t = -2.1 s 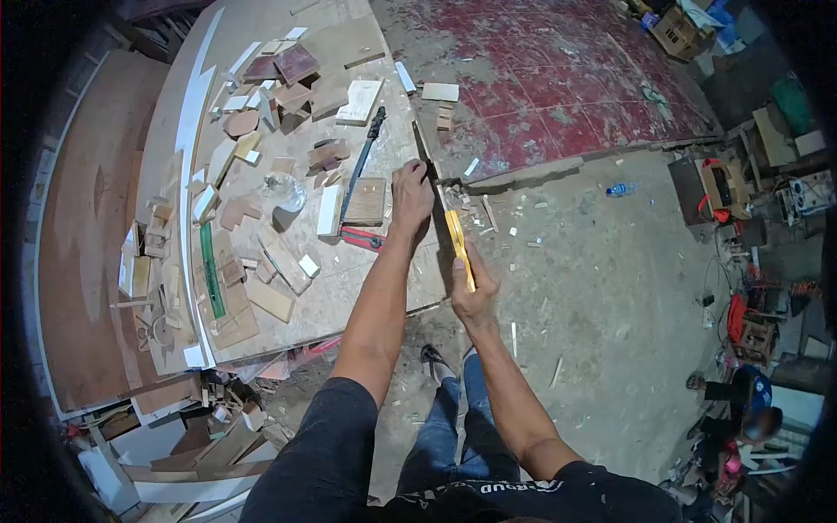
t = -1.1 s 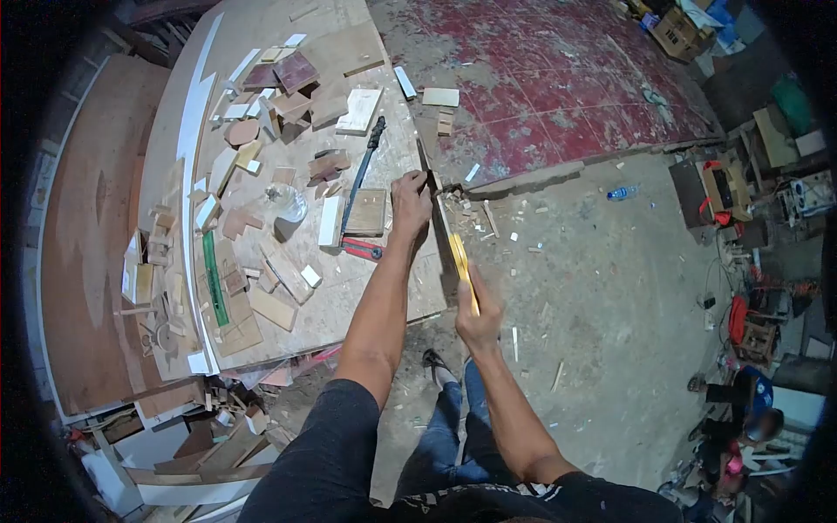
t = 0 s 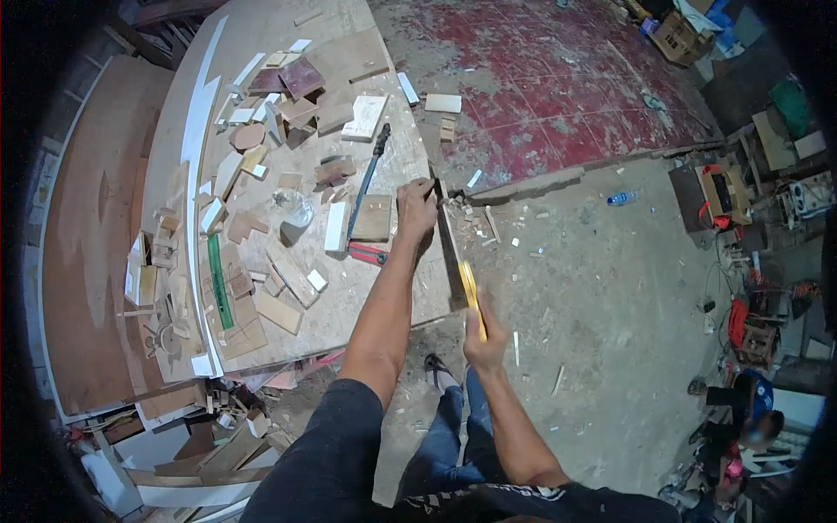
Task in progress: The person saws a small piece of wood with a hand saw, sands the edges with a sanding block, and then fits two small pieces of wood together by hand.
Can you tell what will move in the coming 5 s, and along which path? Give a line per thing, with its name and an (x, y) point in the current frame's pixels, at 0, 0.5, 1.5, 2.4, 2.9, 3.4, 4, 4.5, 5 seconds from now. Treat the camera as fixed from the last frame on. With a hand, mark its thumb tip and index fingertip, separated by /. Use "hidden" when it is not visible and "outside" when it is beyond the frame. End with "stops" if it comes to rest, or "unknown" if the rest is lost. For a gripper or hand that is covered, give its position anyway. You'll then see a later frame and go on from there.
hand saw with yellow handle: (462, 259) (462, 252) (460, 247) (519, 289) (462, 275) (489, 271) (489, 298) (505, 291) (468, 277)
small wood piece: (434, 187) (433, 188) (435, 188) (435, 192) (416, 222) (413, 227) (412, 246) (423, 230) (426, 222)
left hand: (432, 197)/(432, 183) (431, 199)/(432, 182) (433, 199)/(434, 182) (442, 203)/(438, 182) (422, 231)/(412, 210) (418, 233)/(420, 236) (415, 236)/(416, 245) (425, 223)/(428, 221) (434, 229)/(434, 217)
right hand: (471, 298)/(479, 276) (474, 299)/(479, 279) (475, 294)/(481, 274) (527, 357)/(542, 327) (476, 330)/(484, 305) (505, 323)/(505, 302) (514, 351)/(519, 324) (527, 344)/(527, 321) (486, 331)/(493, 307)

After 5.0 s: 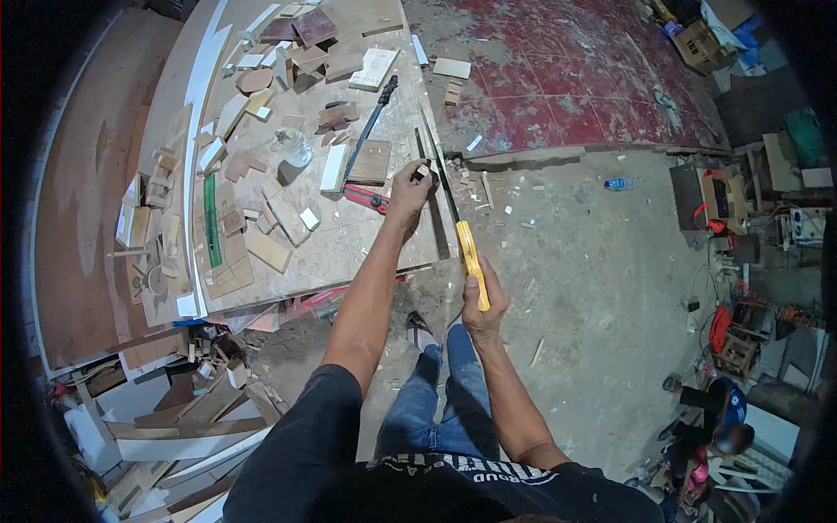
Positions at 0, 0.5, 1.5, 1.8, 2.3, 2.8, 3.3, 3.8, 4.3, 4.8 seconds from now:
hand saw with yellow handle: (459, 221) (454, 227) (490, 239) (455, 194) (452, 192) (486, 287) (472, 235) (476, 237) (477, 236) (473, 242)
left hand: (430, 177)/(432, 166) (430, 174)/(428, 161) (432, 169)/(429, 156) (432, 173)/(426, 158) (432, 175)/(425, 162) (435, 173)/(430, 163) (439, 176)/(437, 164) stops
right hand: (472, 276)/(481, 254) (466, 281)/(474, 259) (509, 300)/(514, 275) (472, 245)/(478, 226) (465, 242)/(469, 224) (507, 349)/(513, 326) (482, 292)/(493, 269) (490, 291)/(498, 273) (490, 289)/(496, 272) (485, 297)/(494, 276)

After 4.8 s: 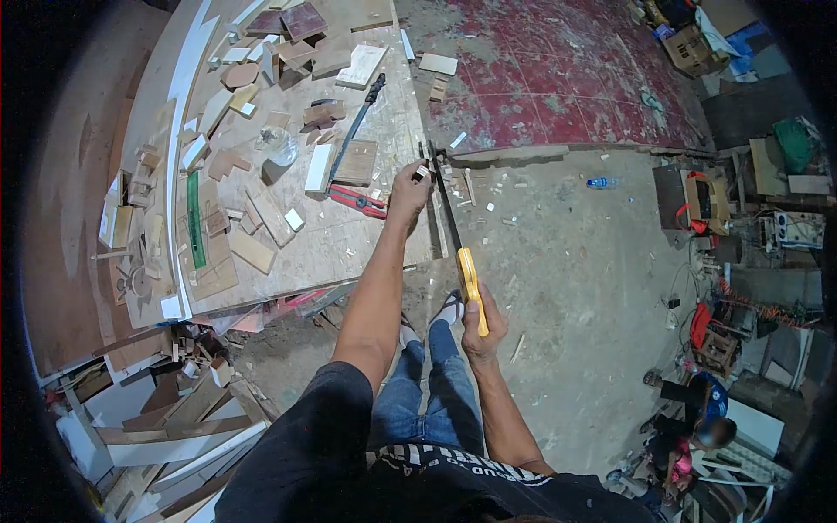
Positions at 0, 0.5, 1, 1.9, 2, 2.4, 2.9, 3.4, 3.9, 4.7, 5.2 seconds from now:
hand saw with yellow handle: (459, 246) (458, 233) (487, 245) (450, 207) (450, 208) (457, 242) (484, 240) (457, 237) (462, 256) (468, 220) (466, 240)
right hand: (471, 300)/(480, 280) (469, 286)/(479, 265) (502, 304)/(507, 283) (462, 257)/(469, 238) (462, 256)/(469, 237) (468, 295)/(477, 275) (492, 307)/(508, 280) (463, 295)/(475, 271) (469, 314)/(479, 292) (477, 279)/(493, 250) (477, 297)/(488, 270)

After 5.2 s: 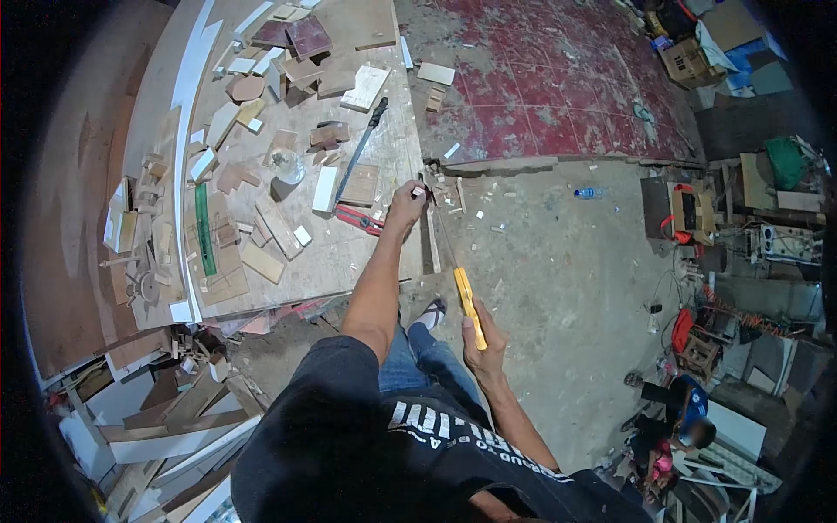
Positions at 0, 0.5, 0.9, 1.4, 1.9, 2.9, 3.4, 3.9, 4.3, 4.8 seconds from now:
hand saw with yellow handle: (458, 268) (474, 269) (451, 213) (447, 214) (442, 217) (439, 262) (459, 294) (443, 202) (436, 203) (440, 305)
right hand: (465, 315)/(475, 294) (490, 319)/(497, 300) (464, 257)/(470, 238) (456, 260)/(464, 243) (448, 263)/(456, 244) (439, 311)/(451, 292) (461, 354)/(472, 337) (447, 246)/(457, 230) (439, 245)/(450, 229) (443, 359)/(454, 341)

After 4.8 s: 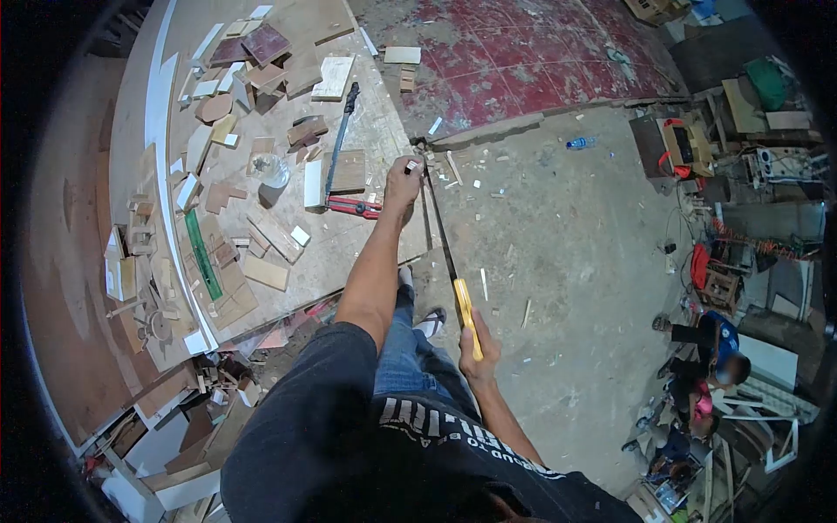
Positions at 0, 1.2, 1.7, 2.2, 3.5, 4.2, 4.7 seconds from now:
hand saw with yellow handle: (454, 275) (434, 200) (452, 235) (439, 209) (438, 212) (444, 237) (436, 205)
right hand: (468, 330)/(476, 309) (447, 241)/(456, 221) (459, 297)/(477, 264) (451, 262)/(465, 238) (446, 265)/(458, 242) (452, 295)/(466, 272) (443, 251)/(457, 227)

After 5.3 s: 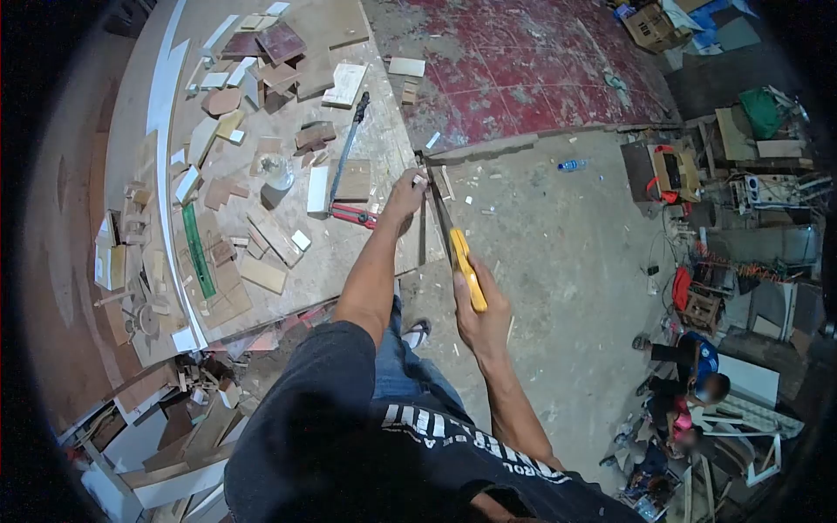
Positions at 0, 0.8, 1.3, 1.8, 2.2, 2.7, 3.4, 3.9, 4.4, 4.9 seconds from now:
hand saw with yellow handle: (452, 233) (448, 213) (481, 285) (441, 182) (439, 186) (438, 197) (463, 286) (496, 257) (437, 170) (431, 179)
right hand: (458, 278)/(472, 253) (451, 260)/(463, 238) (491, 343)/(502, 315) (449, 223)/(458, 205) (445, 231)/(454, 213) (449, 244)/(456, 224) (472, 339)/(482, 318) (507, 317)/(519, 293) (444, 215)/(451, 200) (440, 220)/(448, 200)

